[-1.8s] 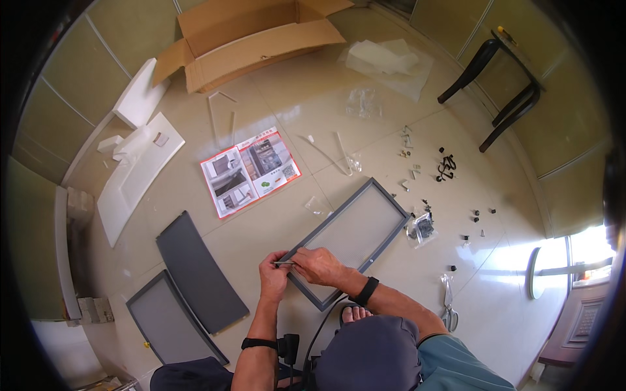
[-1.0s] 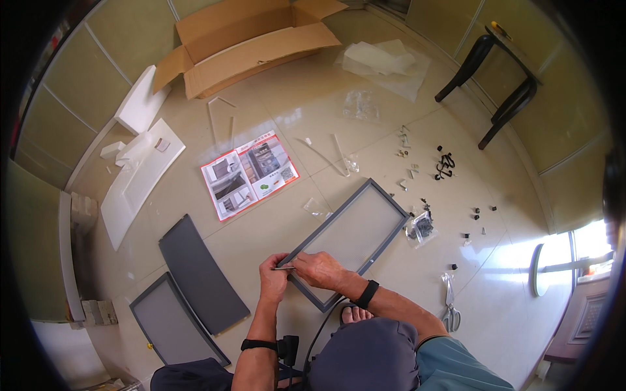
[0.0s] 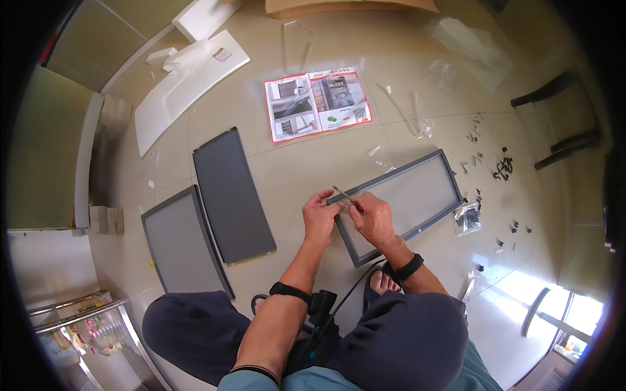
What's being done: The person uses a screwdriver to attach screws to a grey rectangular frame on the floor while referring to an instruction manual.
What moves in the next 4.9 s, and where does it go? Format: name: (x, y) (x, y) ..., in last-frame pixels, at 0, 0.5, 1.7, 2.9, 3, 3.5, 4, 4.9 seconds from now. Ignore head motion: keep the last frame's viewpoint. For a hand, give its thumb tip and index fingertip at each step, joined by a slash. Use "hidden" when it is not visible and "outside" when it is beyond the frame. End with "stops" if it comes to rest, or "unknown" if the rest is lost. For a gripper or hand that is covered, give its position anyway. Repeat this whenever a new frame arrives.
red-handled screwdriver: (351, 201) (364, 187) (352, 183) (384, 200) (381, 200) (377, 198) (374, 198) (370, 199)
left hand: (339, 204)/(332, 189) (336, 197)/(330, 185) (344, 191)/(330, 180) stops
right hand: (351, 206)/(355, 205) (358, 192)/(359, 198) (350, 187)/(357, 189) (387, 207)/(382, 194) (383, 206)/(378, 194) (379, 205)/(375, 193) stops

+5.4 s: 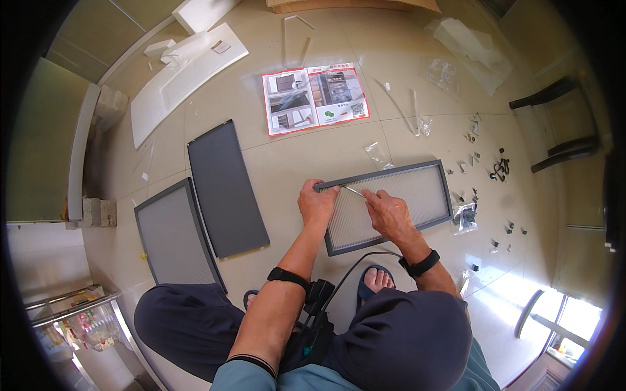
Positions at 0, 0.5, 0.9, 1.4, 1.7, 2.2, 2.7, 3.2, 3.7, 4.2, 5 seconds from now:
grey rectangular frame with ribbed translucent panel: (384, 204) (385, 204) (386, 205) (385, 204) (386, 204) (389, 204) (389, 204) (389, 204) (389, 203) (395, 192) (394, 182)
red-handled screwdriver: (365, 196) (365, 196) (365, 197) (365, 197) (365, 198) (359, 208) (354, 209) (356, 208) stops
right hand: (370, 202)/(367, 192) (371, 202)/(366, 192) (375, 205)/(366, 192) (370, 201)/(367, 192) (366, 203)/(369, 197) (359, 210)/(364, 209) (351, 214)/(355, 221) (354, 210)/(359, 214) (352, 212)/(358, 214) (353, 200)/(350, 208) (355, 193)/(352, 203)

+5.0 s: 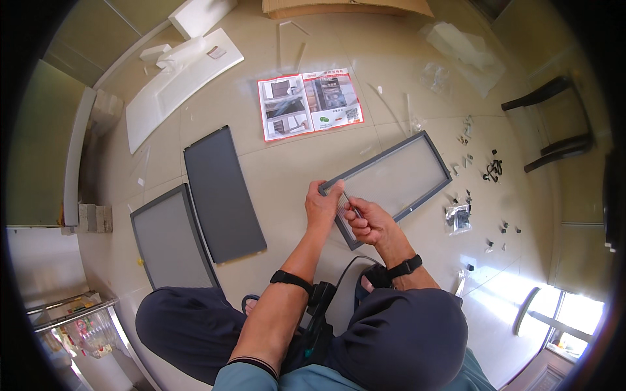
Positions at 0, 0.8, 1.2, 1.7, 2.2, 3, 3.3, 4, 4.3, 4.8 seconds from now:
grey rectangular frame with ribbed translucent panel: (388, 186) (388, 178) (385, 172) (385, 170) (381, 169) (382, 168) (384, 166) (379, 166) stops
red-handled screwdriver: (353, 208) (349, 198) (354, 198) (352, 193) (352, 197) (350, 192) (351, 194) (345, 192) stops
left hand: (340, 188)/(324, 183) (325, 179)/(320, 179) (326, 179)/(322, 176) (323, 179)/(321, 177) (324, 179)/(318, 179) (325, 180)/(318, 176) (326, 178)/(319, 172) (318, 180)/(314, 174) (318, 185)/(314, 180) (316, 182)/(312, 179)
right hand: (350, 196)/(347, 206) (351, 212)/(350, 203) (356, 193)/(350, 197) (350, 199)/(356, 199) (348, 187)/(345, 199) (352, 201)/(356, 200) (350, 186)/(350, 195) (344, 191)/(352, 191) (344, 190)/(343, 199) (350, 201)/(350, 196)

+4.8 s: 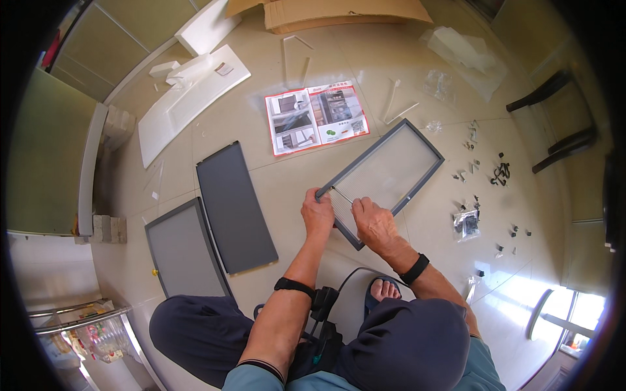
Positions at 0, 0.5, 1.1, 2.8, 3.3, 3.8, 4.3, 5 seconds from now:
grey rectangular frame with ribbed translucent panel: (383, 180) (385, 182) (385, 183) (393, 189) (391, 188) (387, 192) (369, 205) (366, 210)
red-handled screwdriver: (353, 204) (352, 208) (351, 209) (352, 206) (353, 211) (348, 211) (448, 202) (464, 147)
left hand: (325, 194)/(321, 192) (324, 194)/(321, 193) (325, 195)/(322, 195) (333, 196)/(329, 188) (331, 197)/(328, 189) (325, 199)/(323, 192) (304, 198)/(302, 190) (293, 214)/(292, 193)
right hand: (358, 212)/(358, 208) (359, 220)/(356, 209) (359, 220)/(358, 215) (355, 205)/(355, 202) (356, 202)/(348, 208) (349, 207)/(345, 219) (447, 205)/(440, 210) (462, 152)/(464, 153)

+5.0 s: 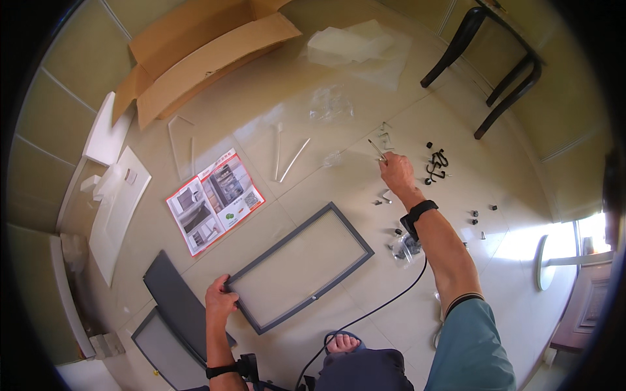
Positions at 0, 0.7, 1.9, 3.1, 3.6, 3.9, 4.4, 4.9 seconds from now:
red-handled screwdriver: (382, 156) (378, 152) (341, 261) (309, 139) (361, 189) (308, 220) (353, 225) (361, 247)
small metal hinge pin: hidden hidden (323, 273) (273, 205) hidden hidden hidden hidden
left hand: (234, 298)/(227, 277) (246, 253)/(245, 244) (322, 263)/(324, 263) (275, 182)/(285, 189) (272, 277)/(277, 280) (268, 283)/(272, 283) (269, 243)/(265, 233) (293, 240)/(291, 233)
right hand: (381, 163)/(385, 163) (382, 157)/(382, 157) (328, 269)/(328, 273) (301, 168)/(308, 161) (361, 199)/(370, 200) (309, 224)/(317, 222) (345, 230)/(347, 234) (354, 252)/(355, 255)

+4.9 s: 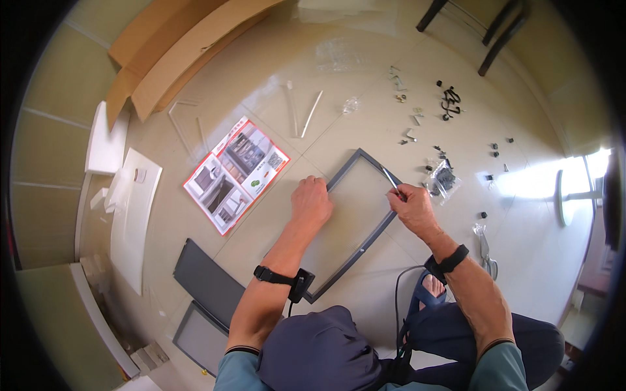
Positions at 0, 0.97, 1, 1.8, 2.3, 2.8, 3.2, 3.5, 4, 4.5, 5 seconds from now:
grey rectangular frame with ribbed translucent panel: (344, 217) (340, 249) (339, 252) (343, 281) (344, 286) (344, 285) (343, 286) (343, 285) (345, 284) (348, 285) (347, 278)
red-handled screwdriver: (397, 189) (374, 194) (372, 195) (369, 224) (362, 234) (360, 236) (362, 237) (361, 236) (360, 232) (365, 228) (368, 231)
left hand: (324, 196)/(321, 188) (351, 205)/(337, 214) (351, 207)/(337, 215) (350, 240)/(335, 249) (347, 247)/(339, 249) (350, 247)/(339, 251) (351, 244)/(335, 254) (350, 244)/(335, 254) (348, 243)/(334, 255) (353, 241)/(338, 252) (347, 238)/(336, 242)
right hand: (391, 195)/(392, 198) (372, 196)/(377, 199) (372, 198)/(376, 201) (373, 231)/(372, 227) (368, 238)/(366, 235) (365, 239)/(367, 236) (367, 240)/(365, 237) (365, 239)/(365, 234) (365, 235)/(370, 231) stops

